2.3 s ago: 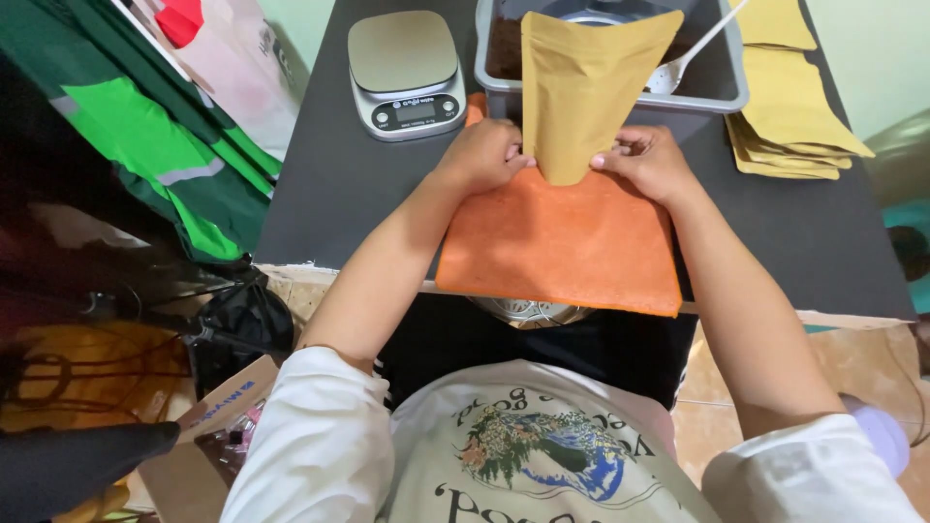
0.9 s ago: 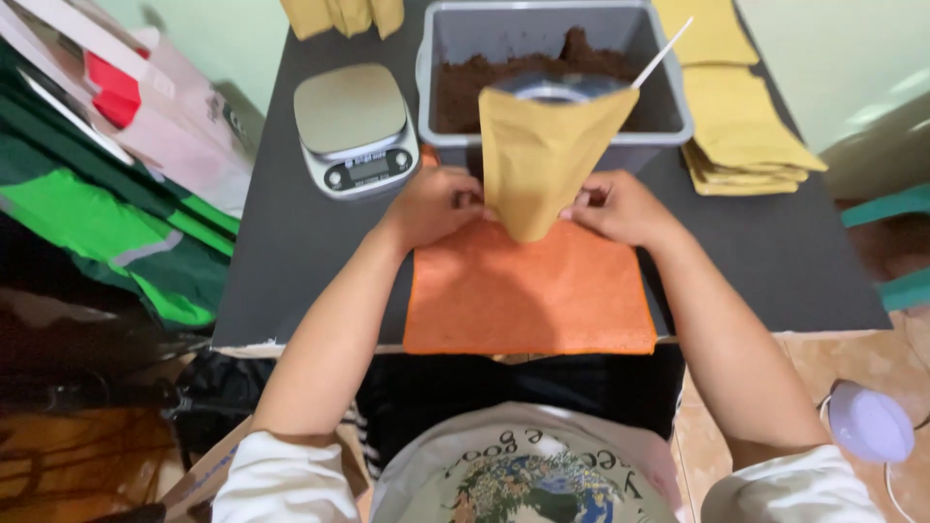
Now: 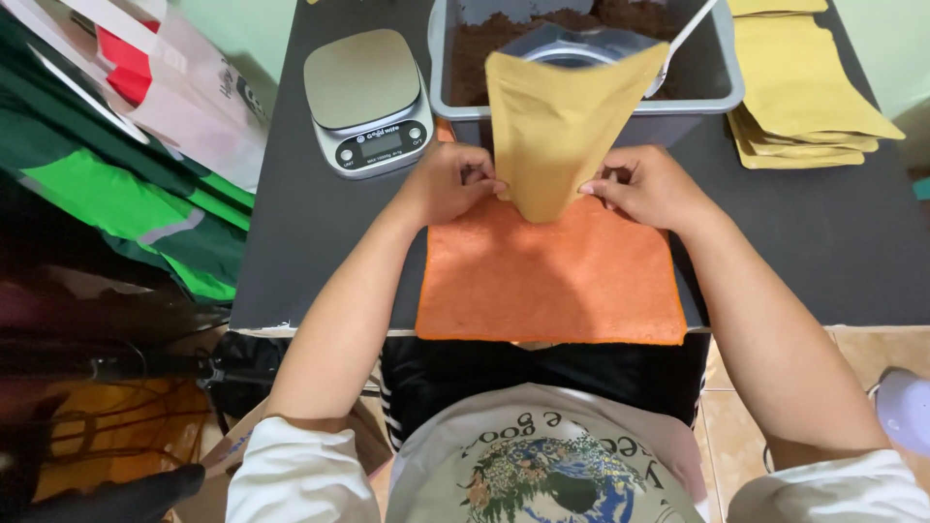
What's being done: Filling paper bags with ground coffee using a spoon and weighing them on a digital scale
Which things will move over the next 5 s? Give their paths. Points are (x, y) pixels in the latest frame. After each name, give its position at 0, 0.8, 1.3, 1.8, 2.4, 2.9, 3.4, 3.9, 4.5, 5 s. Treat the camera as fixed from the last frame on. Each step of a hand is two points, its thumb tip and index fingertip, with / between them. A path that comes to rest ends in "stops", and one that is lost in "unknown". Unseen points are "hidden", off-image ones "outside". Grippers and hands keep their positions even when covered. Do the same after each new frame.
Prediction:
kraft paper pouch: (561, 128) (580, 119) (573, 131) (585, 121) (590, 118) (594, 128) (609, 133) (613, 141) (632, 139) (589, 132)
left hand: (498, 188)/(492, 184) (493, 182)/(496, 191) (493, 198)/(481, 211) (510, 183)/(512, 187) (512, 183)/(513, 193) (510, 188)/(504, 208) (530, 199)/(519, 211) (530, 200)/(522, 207) (523, 184)/(505, 203) (519, 202)/(499, 207)
right hand: (585, 192)/(588, 193) (592, 189)/(607, 207) (587, 192)/(577, 193) (600, 180)/(595, 173) (610, 183)/(613, 182) (608, 191)/(628, 212) (622, 186)/(631, 199) (629, 182)/(633, 193) (626, 184)/(625, 193) (601, 198)/(619, 207)

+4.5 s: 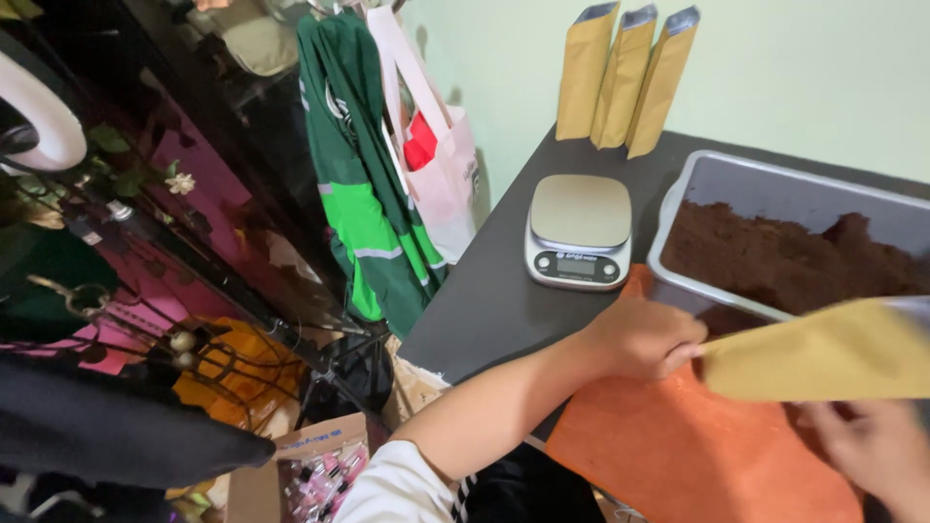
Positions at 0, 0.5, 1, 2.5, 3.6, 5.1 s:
kraft paper pouch: (831, 353) (781, 326) (781, 332) (780, 338) (776, 338) (763, 341)
left hand: (697, 345)/(670, 353) (683, 358)/(659, 352) (686, 356)/(650, 357) (690, 364)/(655, 368) (675, 367)/(650, 365) (681, 367)/(666, 360)
right hand: (802, 392)/(797, 400) (768, 393)/(786, 411) (777, 394)/(769, 393) (769, 392)/(760, 394) (766, 391)/(759, 400) (767, 392)/(759, 392)

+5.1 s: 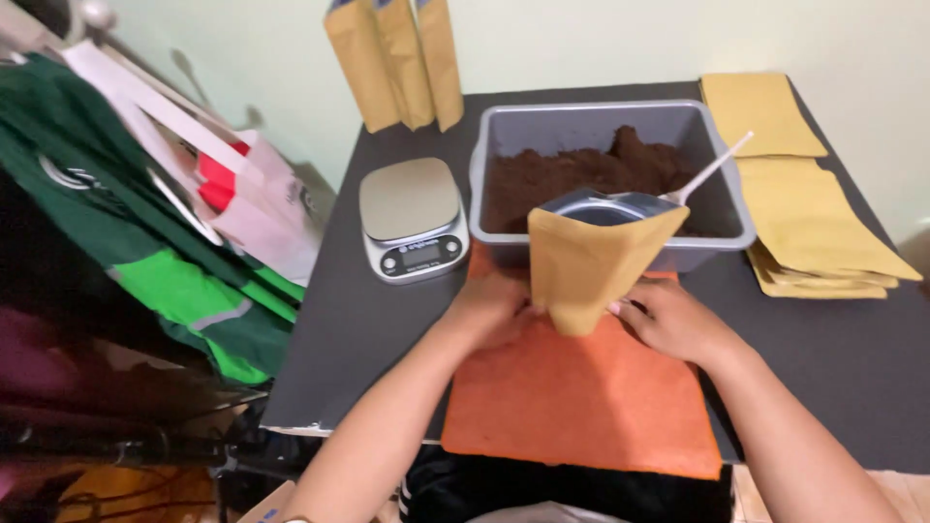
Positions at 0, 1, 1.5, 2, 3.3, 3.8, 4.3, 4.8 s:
kraft paper pouch: (593, 263) (612, 239) (593, 243) (588, 249) (582, 250) (592, 246) (608, 244) (602, 249)
left hand: (541, 313)/(529, 310) (548, 293)/(534, 299) (540, 307)/(526, 312) (541, 313)/(522, 314) (540, 300)/(519, 306) (548, 294)/(525, 297) (553, 300)/(526, 305) (552, 303)/(535, 307)
right hand: (608, 306)/(604, 308) (609, 285)/(615, 292) (607, 300)/(611, 300) (618, 302)/(632, 312) (612, 299)/(630, 312) (627, 286)/(624, 296) (629, 294)/(631, 300) (633, 300)/(621, 297)

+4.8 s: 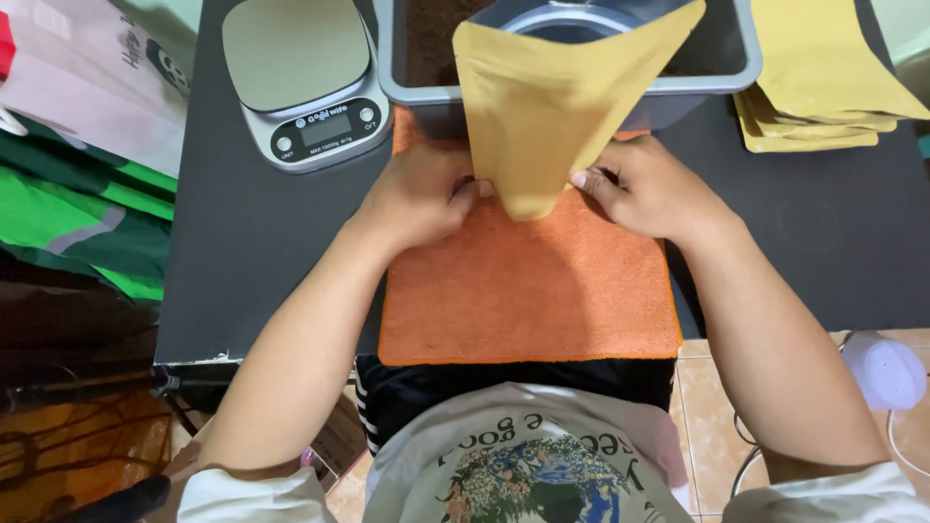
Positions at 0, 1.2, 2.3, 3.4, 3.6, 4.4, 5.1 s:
kraft paper pouch: (552, 113) (540, 100) (549, 131) (581, 235) (576, 233) (506, 157) (429, 77)
left hand: (491, 189)/(471, 195) (484, 181)/(466, 195) (484, 183)/(460, 191) (468, 186)/(464, 189) (464, 183)/(460, 189) (509, 255)/(491, 161) (443, 194)/(414, 109)
right hand: (589, 178)/(574, 175) (578, 168)/(579, 180) (572, 161)/(583, 182) (579, 198)/(573, 182) (571, 196)/(563, 172) (543, 202)/(563, 218) (537, 213)/(524, 202)

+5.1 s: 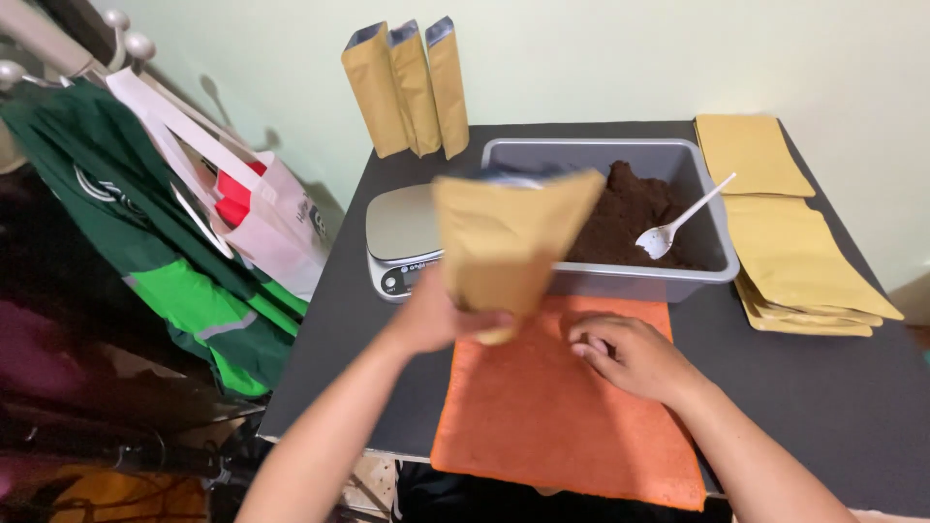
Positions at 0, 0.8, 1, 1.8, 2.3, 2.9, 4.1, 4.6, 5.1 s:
kraft paper pouch: (506, 247) (474, 84) (476, 93) (479, 87) stops
left hand: (506, 322)/(493, 264) (493, 128)/(465, 111) (495, 132)/(472, 121) (485, 149)/(468, 152) (478, 147)/(466, 151) (474, 147)/(470, 149) (345, 236)/(320, 217) (345, 248)/(333, 254) (345, 250)/(330, 250)
right hand: (577, 349)/(567, 339) (581, 352)/(580, 357) (581, 358)/(585, 362) (572, 351)/(564, 353) (572, 357)/(562, 355) (573, 356)/(565, 356) (721, 332)/(682, 312) (860, 325)/(813, 284) (889, 314)/(879, 293)

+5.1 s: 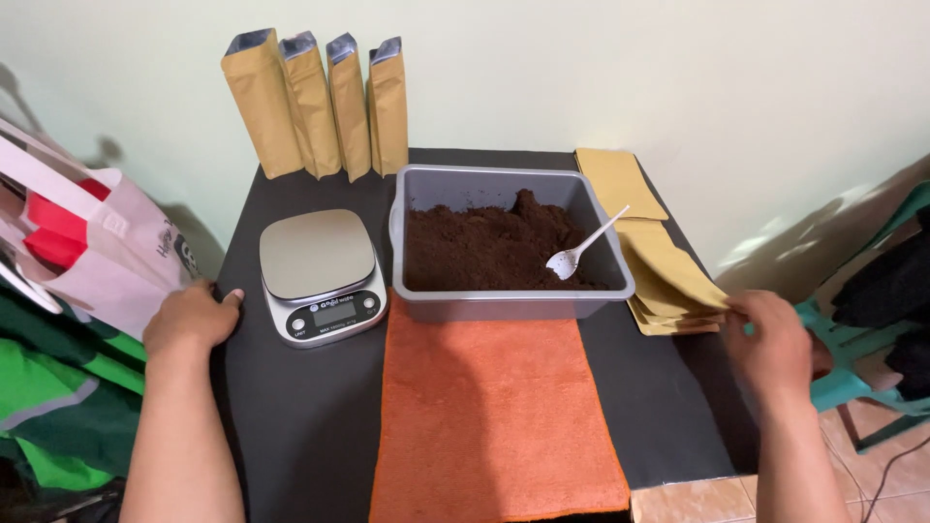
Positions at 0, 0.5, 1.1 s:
kraft paper pouch: (674, 267) (634, 326) (466, 317)
left hand: (237, 291)/(214, 291) (452, 319)/(419, 239) (381, 262)/(380, 278)
right hand: (735, 316)/(727, 301) (670, 410)/(676, 394) (525, 350)/(512, 329)

